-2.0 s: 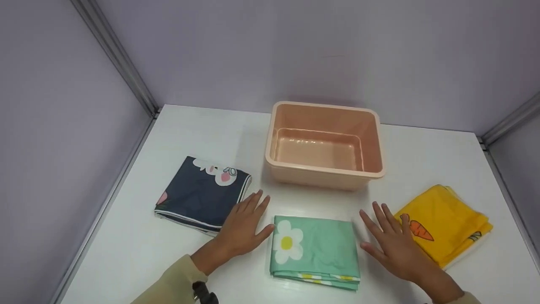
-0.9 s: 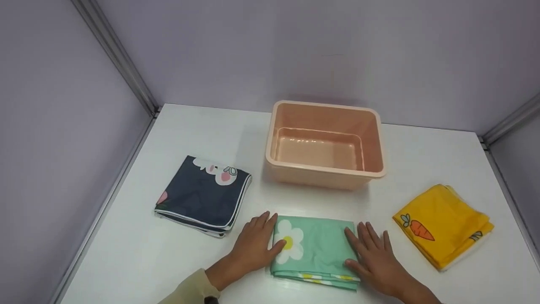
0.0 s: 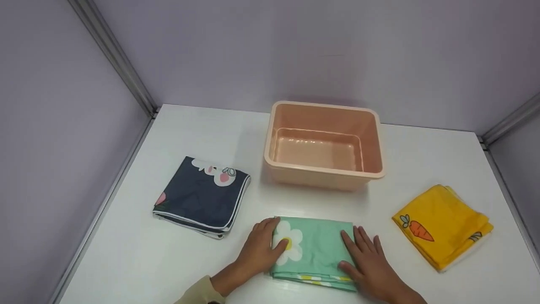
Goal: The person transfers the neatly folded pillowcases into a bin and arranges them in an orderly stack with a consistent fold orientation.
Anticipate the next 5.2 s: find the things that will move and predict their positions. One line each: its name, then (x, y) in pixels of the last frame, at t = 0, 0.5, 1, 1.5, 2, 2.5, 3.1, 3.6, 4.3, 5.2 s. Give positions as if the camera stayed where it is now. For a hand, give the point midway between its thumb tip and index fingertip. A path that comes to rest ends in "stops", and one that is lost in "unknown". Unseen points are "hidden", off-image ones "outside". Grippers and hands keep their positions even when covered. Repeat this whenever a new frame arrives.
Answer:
left hand: (284, 226) (284, 227) (284, 226) (286, 226) (288, 228) (290, 229) (291, 229) (293, 227) (299, 230) (294, 228)

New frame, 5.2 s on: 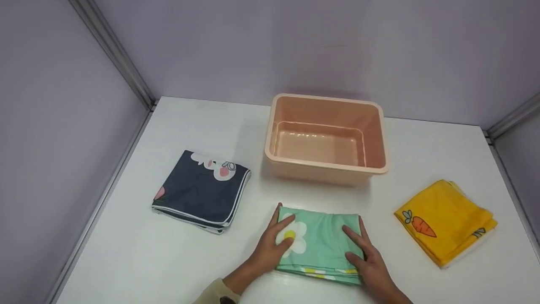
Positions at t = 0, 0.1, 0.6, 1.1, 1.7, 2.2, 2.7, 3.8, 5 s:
mint green folded pillowcase with daisy print: (320, 244) (320, 244) (320, 245) (320, 243) (320, 240) (321, 238) (322, 237) (323, 233) (325, 230)
left hand: (295, 224) (294, 224) (294, 224) (293, 223) (293, 220) (293, 218) (294, 215) (294, 213) (295, 208)
right hand: (342, 236) (343, 236) (344, 235) (345, 233) (346, 229) (347, 228) (349, 225) (351, 222) (354, 219)

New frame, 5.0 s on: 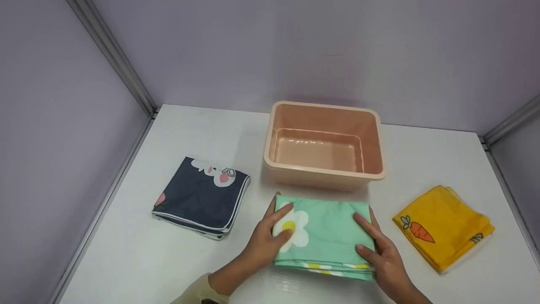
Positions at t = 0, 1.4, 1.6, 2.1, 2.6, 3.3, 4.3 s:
mint green folded pillowcase with daisy print: (324, 236) (325, 231) (325, 229) (327, 225) (327, 222) (329, 217) (329, 210)
right hand: (352, 225) (356, 220) (356, 219) (359, 216) (360, 214) (361, 209) (360, 201)

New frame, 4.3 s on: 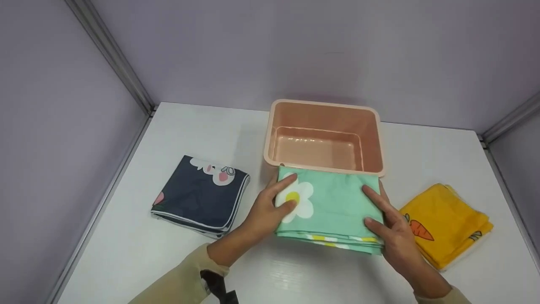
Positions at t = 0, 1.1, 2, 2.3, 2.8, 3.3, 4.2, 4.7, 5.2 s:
mint green folded pillowcase with daisy print: (329, 209) (329, 201) (330, 193) (330, 191) (330, 187) (331, 183) (331, 175) (330, 170) (331, 164)
left hand: (296, 187) (298, 180) (298, 173) (298, 170) (298, 166) (299, 161) (300, 155) (299, 150) (300, 145)
right hand: (361, 200) (361, 192) (361, 185) (361, 184) (360, 180) (361, 174) (361, 168) (361, 163) (363, 157)

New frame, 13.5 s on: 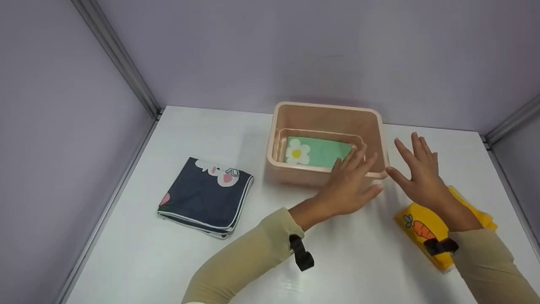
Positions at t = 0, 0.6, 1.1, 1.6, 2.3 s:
left hand: (378, 168) (394, 186) (402, 202) (409, 210) (407, 223)
right hand: (389, 154) (412, 158) (428, 164) (444, 173) (461, 187)

